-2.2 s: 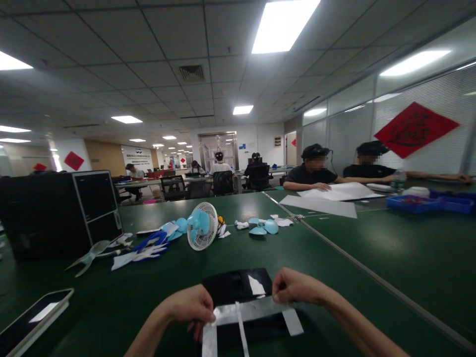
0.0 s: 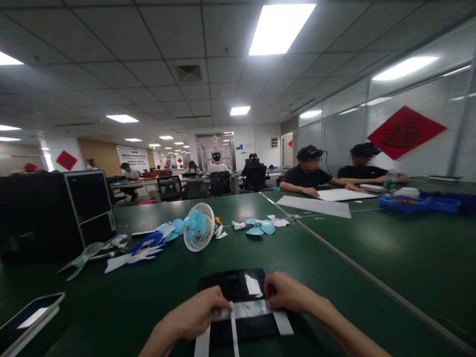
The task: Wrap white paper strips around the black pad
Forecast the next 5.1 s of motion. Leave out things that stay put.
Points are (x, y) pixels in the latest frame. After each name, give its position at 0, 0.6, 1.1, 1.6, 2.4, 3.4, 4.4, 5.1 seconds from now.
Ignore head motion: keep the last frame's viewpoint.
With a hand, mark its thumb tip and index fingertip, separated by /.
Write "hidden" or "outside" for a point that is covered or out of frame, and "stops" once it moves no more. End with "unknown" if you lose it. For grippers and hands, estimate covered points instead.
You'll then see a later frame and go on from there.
glossy black pad: (237, 306) (237, 306) (237, 306) (237, 306) (237, 306) (237, 306) (241, 304) (344, 291)
joined white paper strips: (234, 309) (232, 309) (232, 310) (233, 311) (234, 310) (233, 309) (237, 309) (329, 281)
left hand: (213, 316)/(234, 314) (215, 317)/(237, 318) (217, 317)/(234, 320) (216, 316)/(232, 319) (211, 316)/(234, 319) (208, 301)/(214, 303) (182, 281)/(183, 282) (184, 285)/(186, 283)
right hand: (272, 306)/(268, 300) (249, 327)/(232, 330) (247, 331)/(233, 332) (242, 352)/(238, 353) (240, 352)/(237, 355) (251, 309)/(239, 303) (244, 280)/(243, 270) (350, 270)/(352, 275)

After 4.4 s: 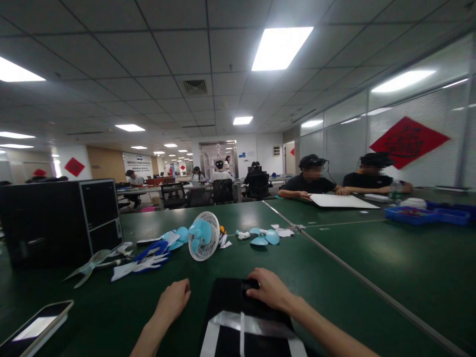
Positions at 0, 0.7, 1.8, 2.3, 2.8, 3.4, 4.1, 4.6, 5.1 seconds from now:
glossy black pad: (247, 317) (352, 306) (376, 320) (376, 320) (376, 320) (376, 320) (376, 320) (376, 320) (388, 328)
joined white paper strips: (243, 323) (336, 295) hidden hidden (349, 301) (317, 241) (298, 252) stops
right hand: (250, 293)/(249, 282) (357, 284)/(360, 290) unknown

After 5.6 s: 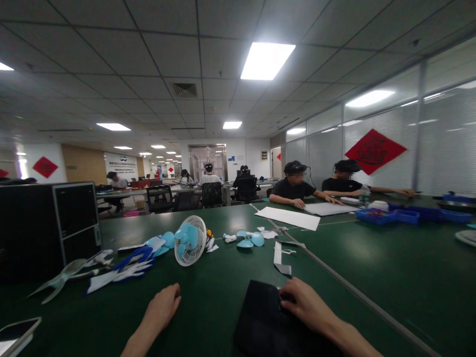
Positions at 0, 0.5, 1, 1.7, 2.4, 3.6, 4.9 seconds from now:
glossy black pad: (278, 320) (223, 326) (232, 324) (231, 316) stops
joined white paper strips: (279, 251) (279, 251) (279, 251) (286, 249) (245, 237) (227, 299) (227, 322)
left hand: (180, 298)/(182, 298) (212, 322)/(208, 290) (213, 325)/(207, 291) (210, 317)/(204, 288) (187, 270)/(187, 261) (206, 302)/(201, 311) (200, 331)/(196, 334)
right hand: (285, 302)/(281, 299) (232, 296)/(229, 289) (276, 266)/(280, 261) (290, 258)/(289, 262) (273, 254)/(273, 261) (259, 289)/(261, 291) (263, 314)/(258, 311)

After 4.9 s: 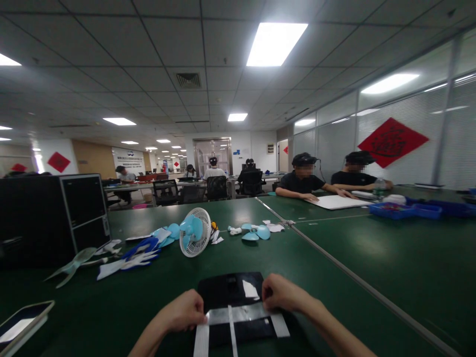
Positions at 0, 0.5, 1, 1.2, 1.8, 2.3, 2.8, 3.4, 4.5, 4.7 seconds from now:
left hand: (205, 321)/(200, 324) (205, 321)/(212, 316) (212, 319)/(233, 321) (213, 319)/(235, 317) (213, 318)/(233, 321) (214, 317)/(233, 319) (211, 318)/(234, 317) (214, 317)/(233, 319) (202, 321)/(209, 322) (201, 322)/(208, 323)
right hand: (269, 307)/(263, 304) (269, 310)/(264, 304) (253, 311)/(240, 319) (246, 320)/(230, 325) (242, 349)/(230, 343) outside/(230, 353) outside/(229, 355) outside/(225, 341) (266, 313)/(263, 318) (266, 311)/(264, 317)

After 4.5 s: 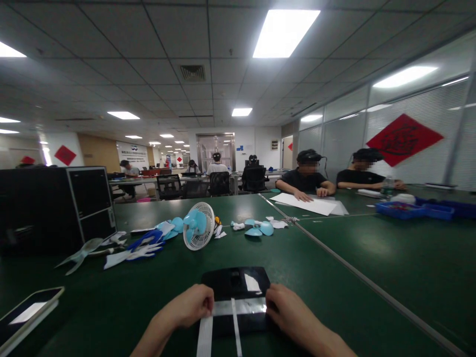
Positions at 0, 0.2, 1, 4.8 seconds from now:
glossy black pad: (239, 304) (239, 304) (239, 305) (364, 308)
joined white paper strips: (235, 306) (236, 306) (235, 305) (325, 261)
left hand: (206, 312)/(213, 314) (205, 314)/(212, 314) (183, 281)/(184, 283) (185, 284)/(186, 281)
right hand: (270, 308)/(267, 312) (270, 306)/(268, 311) (250, 277)/(245, 270) (400, 306)/(389, 292)

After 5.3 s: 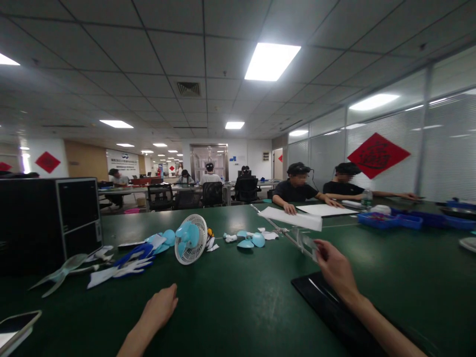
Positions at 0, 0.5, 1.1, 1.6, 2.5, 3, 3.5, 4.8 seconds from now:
glossy black pad: (344, 312) (344, 312) (348, 313) (352, 315) (243, 325) (229, 328) (232, 324) (230, 322)
joined white paper strips: (299, 238) (277, 257) stops
left hand: (175, 300)/(176, 299) (175, 300)/(177, 299) (175, 301)/(177, 298) (175, 299)/(176, 297) (195, 290)/(194, 290) (214, 330)/(209, 291) (213, 325)/(207, 289) (211, 320)/(205, 288)
right hand: (316, 250)/(313, 243) (284, 273)/(281, 274) (342, 291)/(344, 290) (359, 297)/(363, 305) (241, 305)/(239, 301) (257, 275)/(255, 270) (280, 270)/(284, 265) (287, 270)/(285, 272)

